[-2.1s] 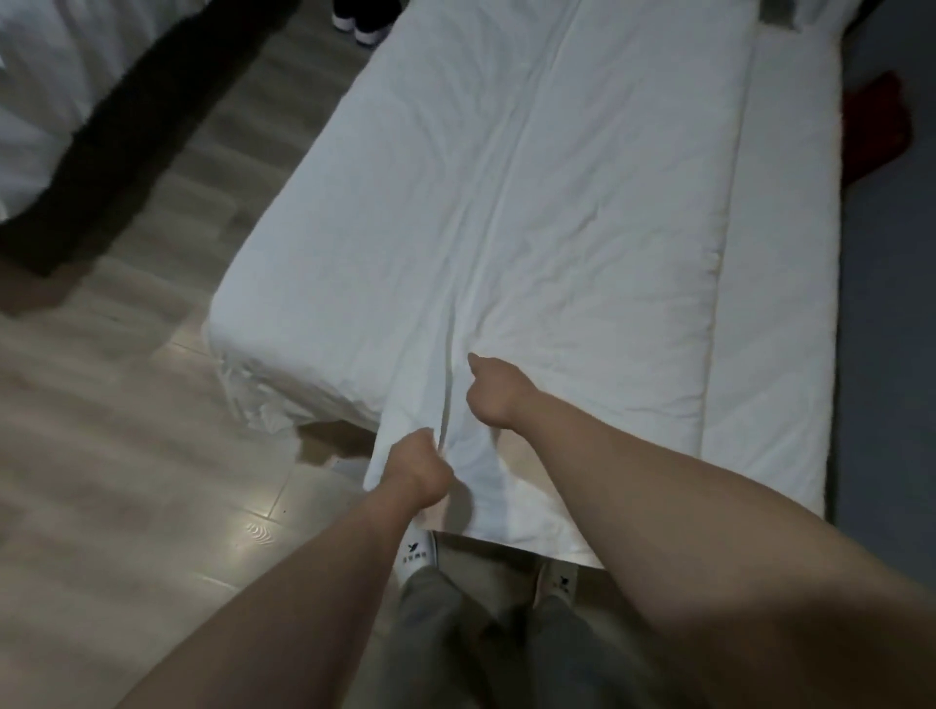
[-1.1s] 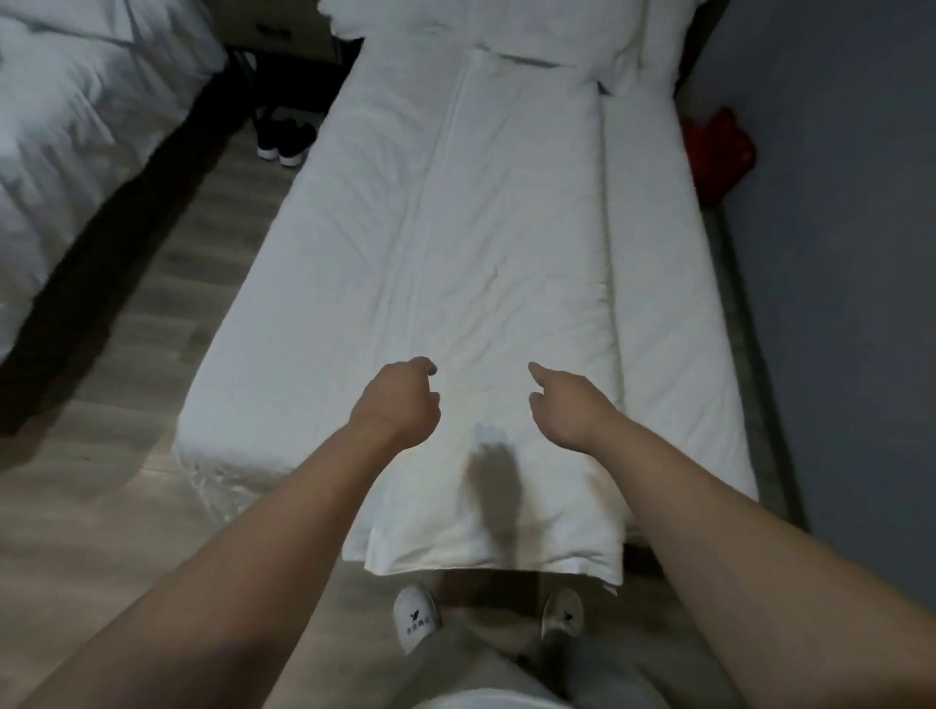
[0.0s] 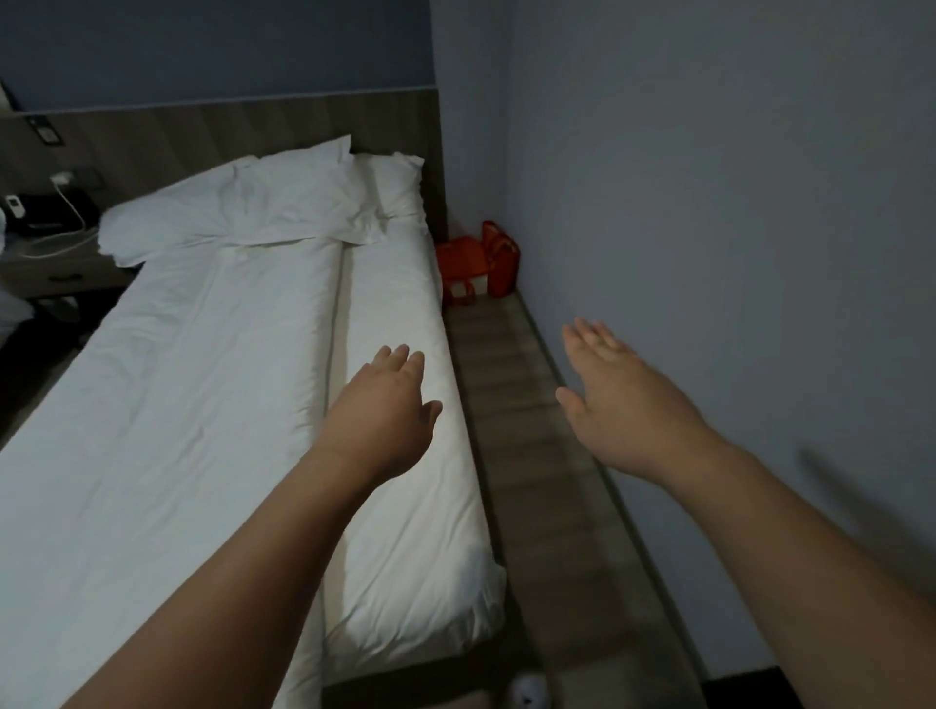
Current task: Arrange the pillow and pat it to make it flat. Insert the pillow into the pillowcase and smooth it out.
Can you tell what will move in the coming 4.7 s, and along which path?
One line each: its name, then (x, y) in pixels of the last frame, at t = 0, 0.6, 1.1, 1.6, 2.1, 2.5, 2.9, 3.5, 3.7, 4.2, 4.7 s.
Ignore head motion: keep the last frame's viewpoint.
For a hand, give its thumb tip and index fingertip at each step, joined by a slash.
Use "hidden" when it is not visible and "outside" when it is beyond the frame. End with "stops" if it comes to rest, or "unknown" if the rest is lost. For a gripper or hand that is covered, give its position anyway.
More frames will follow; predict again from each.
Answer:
white folded duvet: (234, 380) (234, 380) (234, 380) (234, 380) (234, 380) (234, 380) (308, 198) (306, 214) (305, 214) (331, 158) (321, 146)
left hand: (436, 395)/(417, 350) (490, 258)/(470, 237) (454, 212)/(434, 202) (394, 193)/(375, 189) (382, 168)/(367, 164) (376, 174)/(365, 174) (376, 194)/(371, 197) (377, 220)/(356, 212) (368, 219)/(357, 217) (318, 123)/(321, 120) (284, 91)/(283, 95)
right hand: (562, 379)/(572, 313) (556, 239)/(549, 203) (484, 189)/(470, 167) (420, 160)/(403, 144) (399, 149)/(384, 141) (390, 157)/(375, 156) (384, 167)/(371, 171) (369, 191)/(355, 192) (368, 191)/(358, 198) (357, 159)/(349, 155) (340, 125)/(341, 126)

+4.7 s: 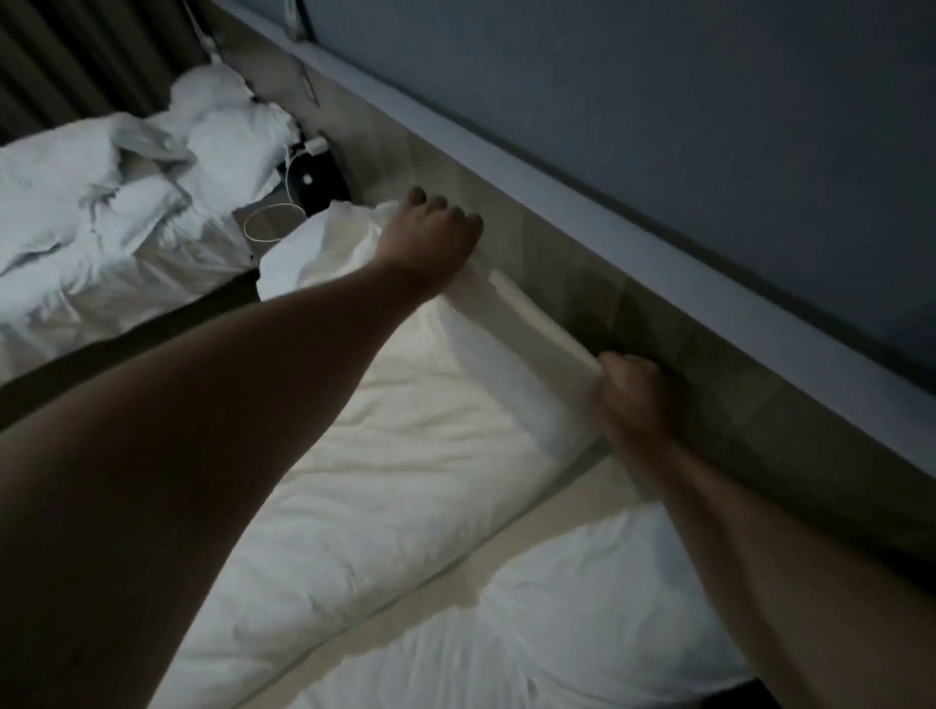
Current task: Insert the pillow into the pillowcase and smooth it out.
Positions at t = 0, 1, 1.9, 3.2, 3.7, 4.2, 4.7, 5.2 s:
white folded duvet: (351, 504) (301, 440) (375, 480) (366, 495) (257, 576) (149, 652) outside outside
left hand: (455, 237)/(453, 242) (487, 354)/(486, 312) (483, 498)/(448, 476) (394, 547)/(366, 527) (318, 605)/(287, 583) (189, 689)/(150, 676) outside outside
right hand: (610, 381)/(605, 389) (565, 335)/(578, 345) (513, 453)/(509, 413) (460, 509)/(452, 477) (345, 581)/(346, 544) (228, 662)/(235, 612) (211, 666)/(211, 627) outside

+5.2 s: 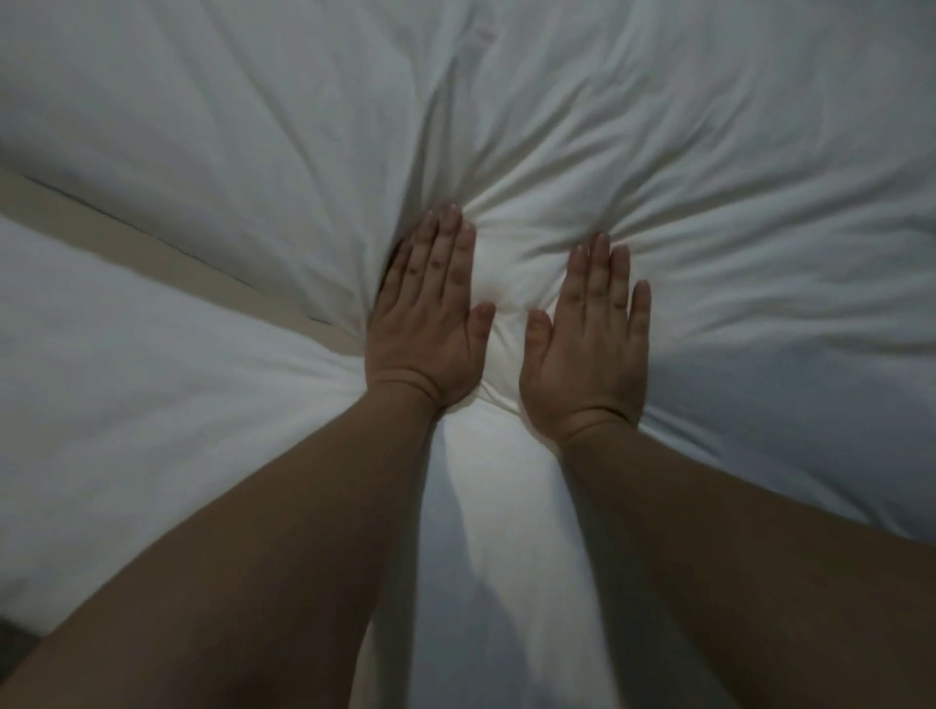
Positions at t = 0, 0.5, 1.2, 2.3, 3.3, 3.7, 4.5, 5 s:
white folded duvet: (483, 190) (508, 178) (527, 182) (323, 91) outside outside outside outside
left hand: (481, 293)/(453, 217) (480, 293)/(449, 219) (480, 298)/(455, 224) (193, 181)/(172, 97) outside outside outside outside
right hand: (546, 312)/(598, 253) (538, 305)/(586, 248) (540, 305)/(587, 249) (317, 200)/(387, 162) (21, 66)/(109, 40) outside outside outside

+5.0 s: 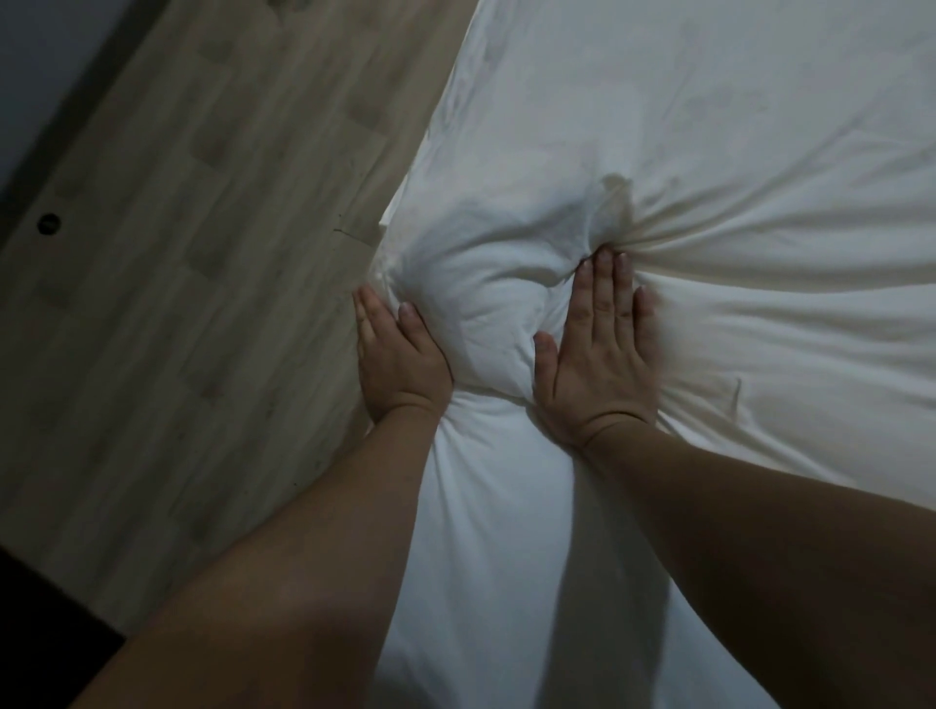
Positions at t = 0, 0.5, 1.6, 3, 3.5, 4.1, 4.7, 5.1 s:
white folded duvet: (717, 227) (717, 250) (709, 224) (876, 324) outside outside outside outside
left hand: (399, 304)/(358, 290) (415, 300)/(387, 290) (328, 222)/(302, 246) (620, 383)/(666, 300) (638, 388)/(654, 307) outside outside outside
right hand: (545, 326)/(600, 259) (556, 328)/(610, 261) (513, 268)/(604, 258) (717, 397)/(799, 370) outside outside outside outside

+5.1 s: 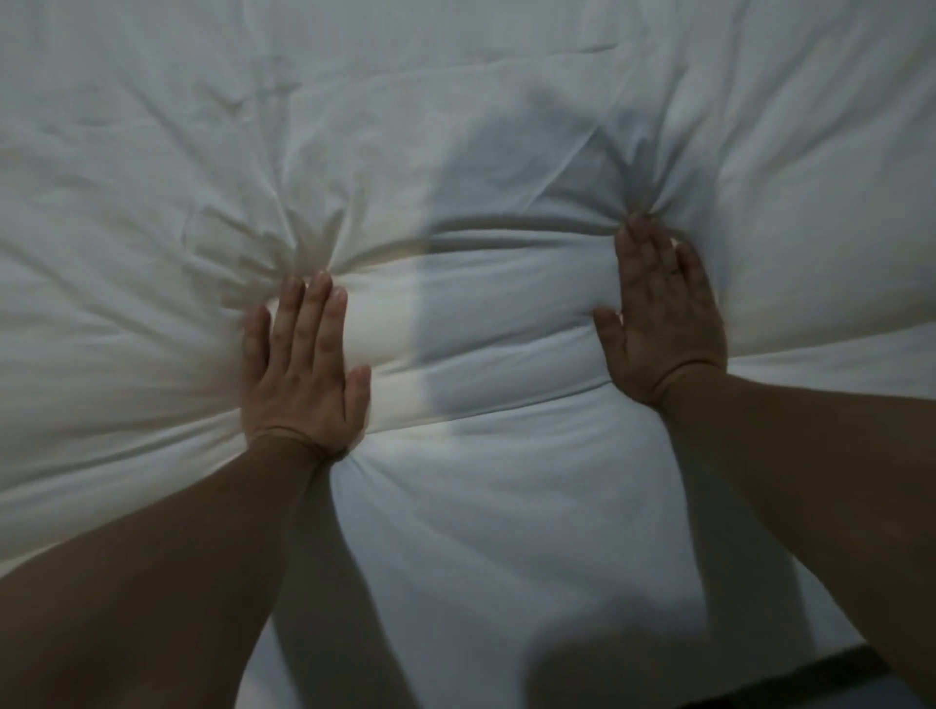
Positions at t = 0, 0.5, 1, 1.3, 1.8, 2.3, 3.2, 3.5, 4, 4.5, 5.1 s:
white folded duvet: (483, 227) (487, 227) (486, 227) (524, 223) (656, 193) (756, 167) (860, 149) (865, 155) (859, 158) (858, 161) outside
left hand: (360, 362)/(326, 284) (360, 360)/(325, 286) (435, 357)/(400, 278) (559, 314)/(535, 244) (553, 314)/(523, 244) (813, 244)/(802, 178) (772, 255)/(764, 187) (777, 254)/(763, 187) (782, 253)/(770, 186) (917, 226)/(916, 165) (925, 231)/(916, 167)
right hand: (601, 299)/(631, 226) (603, 299)/(633, 225) (606, 300)/(636, 228) (603, 302)/(634, 230) (820, 240)/(849, 169) (810, 238)/(838, 169) outside outside outside outside outside

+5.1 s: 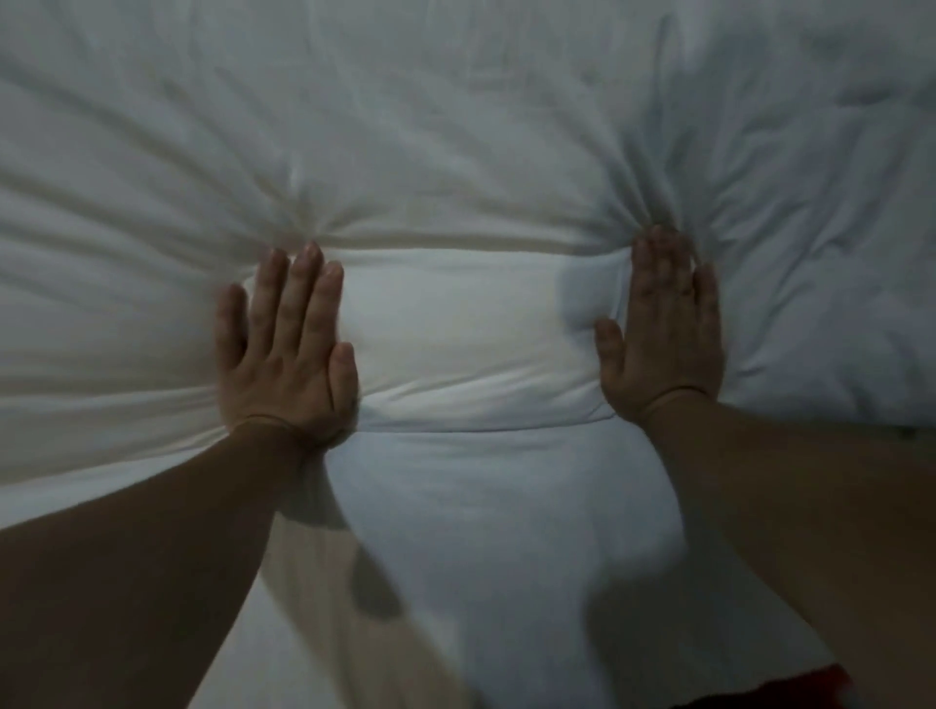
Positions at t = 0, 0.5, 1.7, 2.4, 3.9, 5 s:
white folded duvet: (395, 227) (494, 218) (799, 204) (932, 200) (514, 209) (70, 231)
left hand: (339, 341)/(317, 260) (598, 316)/(576, 249) (784, 325)/(774, 254) (811, 331)/(786, 256) (453, 321)/(398, 238) (158, 339)/(53, 261)
right hand: (605, 310)/(655, 237) (609, 305)/(643, 240) (908, 309)/outside outside (767, 300)/(813, 256) (223, 320)/(231, 229)

